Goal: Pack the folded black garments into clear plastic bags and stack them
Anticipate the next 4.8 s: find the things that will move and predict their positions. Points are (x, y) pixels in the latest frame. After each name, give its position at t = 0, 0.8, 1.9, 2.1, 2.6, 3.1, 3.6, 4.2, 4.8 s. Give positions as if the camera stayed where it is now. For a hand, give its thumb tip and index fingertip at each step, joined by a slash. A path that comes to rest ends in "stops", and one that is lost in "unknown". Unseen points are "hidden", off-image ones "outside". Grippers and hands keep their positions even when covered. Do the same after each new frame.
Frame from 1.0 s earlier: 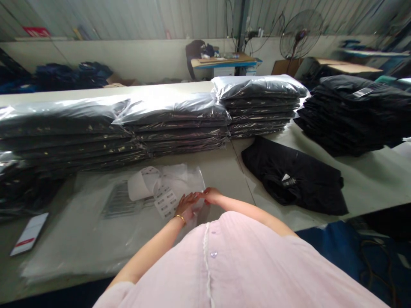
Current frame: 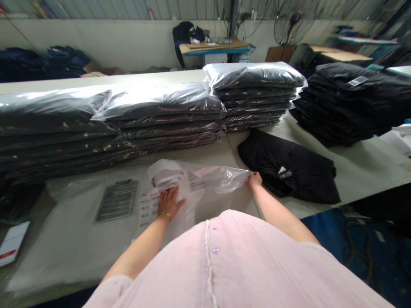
clear plastic bag: (165, 201) (196, 188) (229, 181) (232, 180) (240, 173) (240, 176) (246, 181) (242, 178) (242, 185)
curled strip of white size stickers: (161, 184) (163, 183) (186, 179) (183, 177) (175, 177) stops
left hand: (183, 200)/(178, 188) (202, 192)/(197, 181) (219, 176)/(212, 170) (212, 178)/(204, 173) (221, 175)/(216, 172) (236, 176)/(229, 173) (253, 192)/(252, 194) (266, 191)/(260, 191) (262, 197)/(259, 194)

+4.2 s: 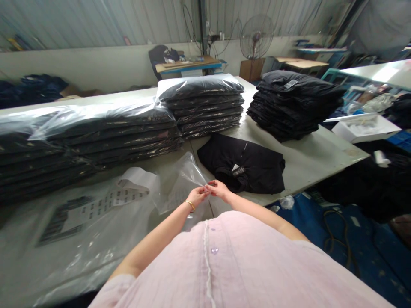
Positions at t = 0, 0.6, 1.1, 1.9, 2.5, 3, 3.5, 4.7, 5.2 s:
clear plastic bag: (189, 184) (190, 190) (187, 194) (187, 185) (189, 183) (194, 180) (195, 184) (191, 172) (192, 161)
left hand: (211, 193)/(209, 194) (208, 199)/(208, 197) (206, 191)/(204, 193) (205, 187)/(202, 186) (199, 181)/(203, 186) (190, 181)/(190, 182) (170, 173)/(172, 178) (155, 169)/(155, 170) (170, 190)/(171, 188)
right hand: (205, 187)/(208, 185) (206, 187)/(209, 190) (205, 186)/(206, 188) (209, 180)/(208, 183) (202, 187)/(206, 186) (217, 176)/(216, 178) (232, 170)/(231, 163) unknown

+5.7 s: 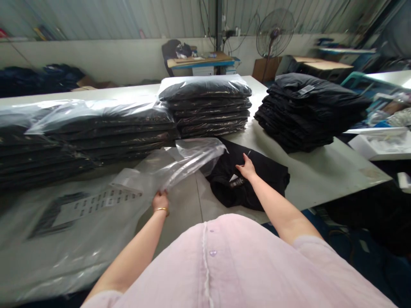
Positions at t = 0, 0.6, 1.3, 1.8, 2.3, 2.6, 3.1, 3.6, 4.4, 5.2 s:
folded black garment: (245, 175) (243, 176) (220, 194) stops
clear plastic bag: (172, 168) (66, 230) (83, 222) (158, 194) (178, 186) (185, 162) (188, 143) (187, 139) (207, 144) (215, 144)
left hand: (165, 190)/(168, 193) (162, 199)/(164, 208) (176, 183)/(171, 188) (205, 224)/(204, 224) (201, 230)/(199, 230) (189, 205)/(188, 205) (175, 174)/(175, 173) (174, 166)/(171, 162) (175, 168)/(175, 164) (189, 162)/(185, 158)
right hand: (237, 165)/(242, 154) (212, 181)/(218, 170) (210, 230)/(203, 211) (199, 172)/(198, 168) (211, 164)/(209, 166) (238, 166)/(238, 167) unknown

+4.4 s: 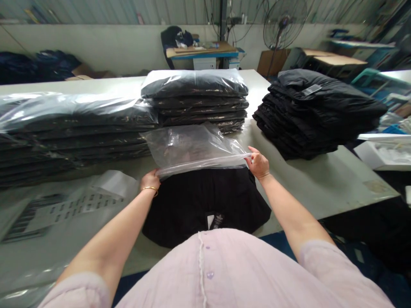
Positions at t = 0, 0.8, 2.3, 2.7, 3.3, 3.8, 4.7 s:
clear plastic bag: (195, 150) (206, 149) (208, 166) (200, 169) (205, 167) (205, 168) (199, 176)
left hand: (158, 175)/(160, 170) (176, 167)/(173, 162) (163, 181)/(166, 178) (157, 180)/(159, 178) (155, 180)/(159, 183) (154, 192)/(155, 196) (148, 203)/(151, 200)
right hand: (245, 158)/(250, 159) (250, 154)/(251, 153) (261, 195)/(259, 192) (230, 190)/(227, 188) (164, 199)/(164, 184) (171, 189)/(172, 184) (213, 204)/(214, 193)

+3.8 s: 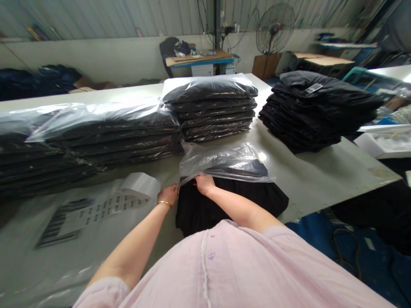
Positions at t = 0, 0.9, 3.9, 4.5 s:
folded black garment: (227, 195) (225, 196) (224, 185) (224, 185)
clear plastic bag: (223, 163) (220, 170) (222, 173) (222, 181)
left hand: (179, 187)/(179, 192) (175, 198)/(177, 195) unknown
right hand: (194, 183)/(194, 179) (237, 194)/(236, 184) (270, 183)/(270, 181) (270, 206)/(269, 190)

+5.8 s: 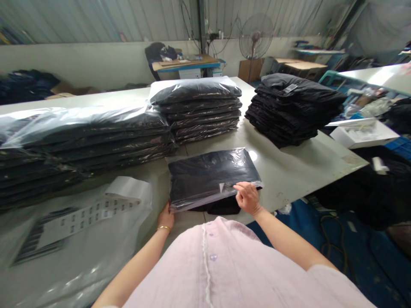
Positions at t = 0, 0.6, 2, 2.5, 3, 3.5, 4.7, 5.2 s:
left hand: (172, 208)/(171, 200) (171, 210)/(173, 211) (181, 213)/(186, 210) (194, 215)/(188, 214) (209, 189)/(209, 189) (210, 190)/(210, 190) (212, 191)/(210, 189) (211, 191)/(210, 187)
right hand: (245, 193)/(239, 184) (192, 213)/(188, 210) (253, 194)/(250, 193) (244, 197)/(250, 200) (223, 210)/(227, 212) (222, 204)/(224, 209) (223, 198)/(224, 194) (223, 198)/(224, 193)

